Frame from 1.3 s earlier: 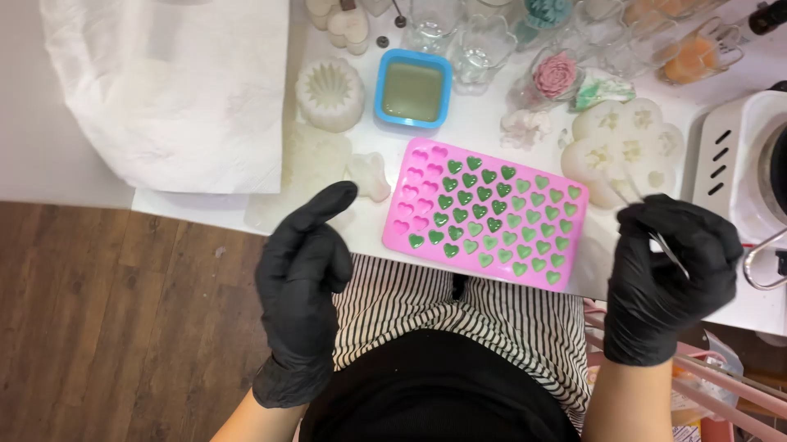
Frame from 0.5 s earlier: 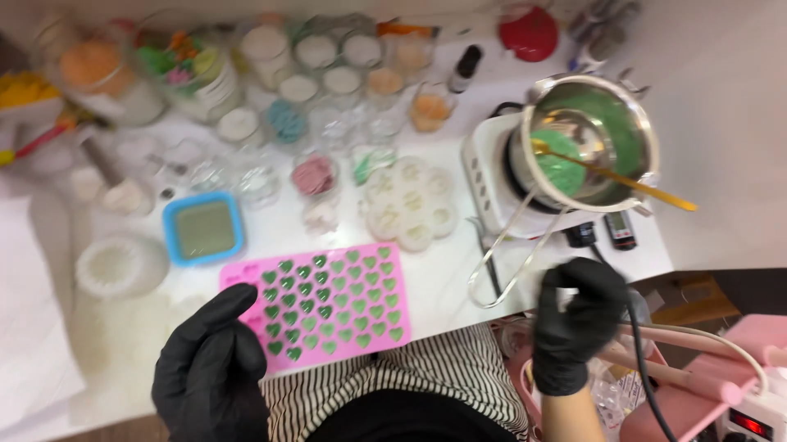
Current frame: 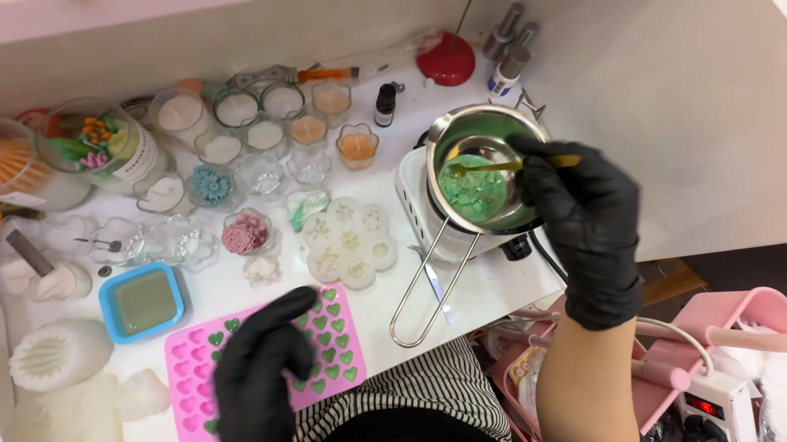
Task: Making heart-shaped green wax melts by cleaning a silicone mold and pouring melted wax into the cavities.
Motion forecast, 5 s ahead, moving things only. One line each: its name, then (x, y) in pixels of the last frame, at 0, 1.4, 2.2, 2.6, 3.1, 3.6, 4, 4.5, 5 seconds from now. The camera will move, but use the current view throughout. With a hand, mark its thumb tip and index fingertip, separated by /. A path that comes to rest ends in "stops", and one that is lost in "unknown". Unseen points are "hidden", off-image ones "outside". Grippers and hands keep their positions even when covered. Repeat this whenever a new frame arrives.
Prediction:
long gold spoon: (516, 166) (564, 191) (565, 174) (547, 189) (538, 200) (555, 194) (557, 175) (576, 176) (583, 177)
left hand: (286, 337)/(301, 301) (454, 283)/(439, 227) (448, 287)/(441, 219) (446, 288)/(438, 223) (444, 287)/(435, 225) (443, 289)/(430, 229) (439, 283)/(430, 224) (439, 254)/(435, 222) (440, 259)/(438, 218)
right hand: (539, 175)/(540, 155) (611, 191)/(601, 183) (602, 170)/(597, 163) (594, 174)/(574, 175) (580, 183)/(560, 186) (600, 179)/(587, 179) (602, 174)/(586, 171) (638, 184)/(621, 179) (643, 183)/(625, 179)

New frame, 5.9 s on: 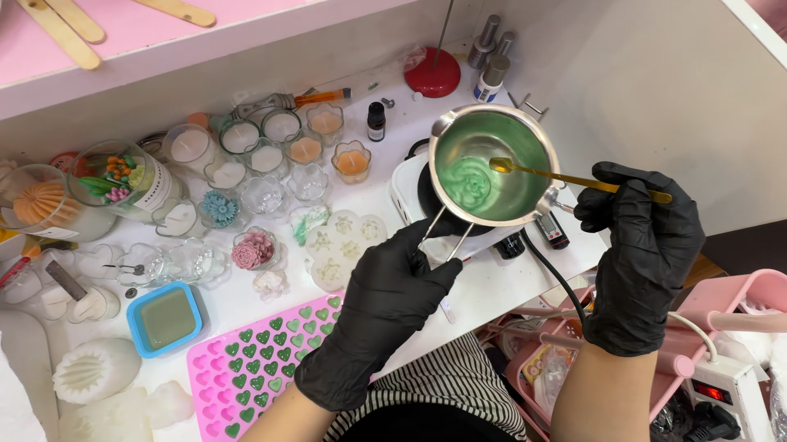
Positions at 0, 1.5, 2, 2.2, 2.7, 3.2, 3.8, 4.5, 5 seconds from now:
steel melting pot with wire handle: (493, 166) (519, 185) (519, 185) (519, 185) (519, 185) (519, 185) (519, 185) (496, 167) (506, 167)
long gold spoon: (580, 182) (589, 254) (615, 265) (587, 238) (566, 225) (554, 198) (562, 183) (554, 170) (591, 169)
left hand: (454, 267)/(451, 224) (174, 397)/(139, 373) (172, 396)/(139, 374) (164, 400)/(134, 379) (156, 404)/(147, 374) (157, 393)/(149, 363) (147, 390)/(156, 355) (454, 270)/(425, 238) (463, 277)/(440, 236)
right hand: (635, 188)/(617, 182) (629, 247)/(617, 242) (650, 251)/(630, 245) (619, 227)/(606, 218) (602, 222)/(584, 210) (571, 191)/(564, 177) (592, 162)/(577, 164) (590, 159)/(577, 155) (641, 162)/(633, 154)

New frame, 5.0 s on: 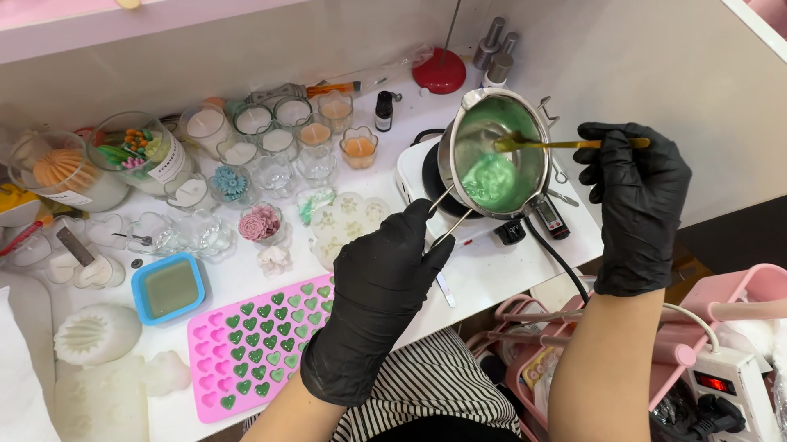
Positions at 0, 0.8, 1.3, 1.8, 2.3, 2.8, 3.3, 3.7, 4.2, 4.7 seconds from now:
long gold spoon: (572, 144) (543, 171) (561, 174) (565, 171) (568, 173) (563, 170) (572, 159) (557, 178) (558, 183) (566, 175)
right hand: (617, 134)/(610, 128) (588, 152)/(568, 152) (610, 154)/(589, 154) (615, 153)/(597, 151) (613, 159)/(597, 156) (609, 158)/(590, 155) (621, 150)/(608, 146) (604, 157)/(581, 161) (598, 162)/(577, 166) (612, 154)/(592, 155)

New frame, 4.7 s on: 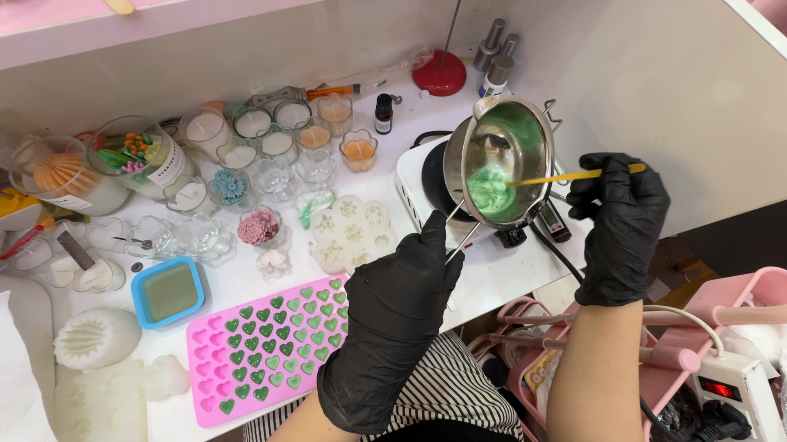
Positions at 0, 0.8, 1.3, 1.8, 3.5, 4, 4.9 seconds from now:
steel melting pot with wire handle: (503, 161) (484, 160) (499, 173) (496, 167) (489, 173) stops
long gold spoon: (571, 177) (590, 168) (620, 166) (566, 177) (555, 175) (565, 176) (568, 173)
left hand: (456, 258)/(436, 212) (433, 256)/(422, 214) (439, 270)/(436, 232) (444, 267)/(424, 218) unknown
right hand: (619, 157)/(597, 158) (650, 163)/(631, 164) (685, 171)/(670, 167) (616, 164)/(602, 162) (596, 160)/(590, 153) (602, 149)/(590, 152) (604, 145)/(588, 148)

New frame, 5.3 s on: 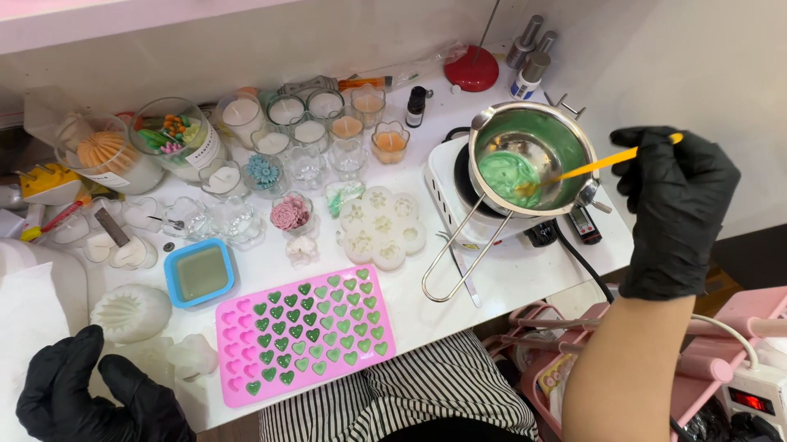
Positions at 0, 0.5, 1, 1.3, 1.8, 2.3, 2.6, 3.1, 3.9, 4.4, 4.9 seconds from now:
steel melting pot with wire handle: (531, 160) (531, 160) (531, 160) (531, 160) (531, 160) (531, 160) (524, 166) (526, 154) (513, 154) (502, 158) (467, 179)
long gold spoon: (600, 163) (584, 146) (579, 157) (569, 156) (588, 168) (569, 165) (543, 165) (595, 172) (588, 165) (568, 177) (547, 200)
right hand: (644, 132)/(619, 139) (638, 131)/(621, 132) (636, 128)/(614, 134) (636, 127)/(613, 131) (647, 144)/(626, 148) (639, 153)/(632, 144) (580, 159)/(581, 147) (649, 167)/(643, 158) (644, 166)/(627, 157) (624, 168)/(598, 167) (596, 186)/(574, 182)

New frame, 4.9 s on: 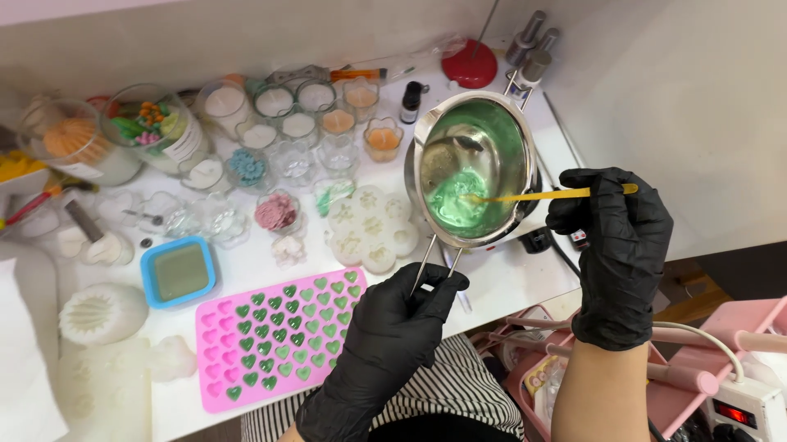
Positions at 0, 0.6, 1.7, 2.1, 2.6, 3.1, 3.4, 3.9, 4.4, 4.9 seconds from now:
steel melting pot with wire handle: (473, 169) (329, 258) (172, 376) (171, 381) (173, 393) (106, 405) (84, 409) (104, 398) (140, 397) (142, 393)
long gold spoon: (552, 194) (424, 261) (320, 295) (303, 312) (314, 303) (334, 305) (336, 305) (333, 313) (284, 331) (303, 315)
left hand: (452, 292)/(458, 282) (342, 381)/(351, 364) outside outside outside outside outside outside outside outside
right hand: (604, 181)/(581, 177) (469, 251)/(443, 240) (350, 273)/(339, 270) (329, 308)/(323, 300) (343, 282)/(332, 279) (364, 286)/(353, 281) (365, 289)/(355, 284) (359, 300)/(353, 291) (314, 318)/(305, 307) (332, 293)/(321, 290)

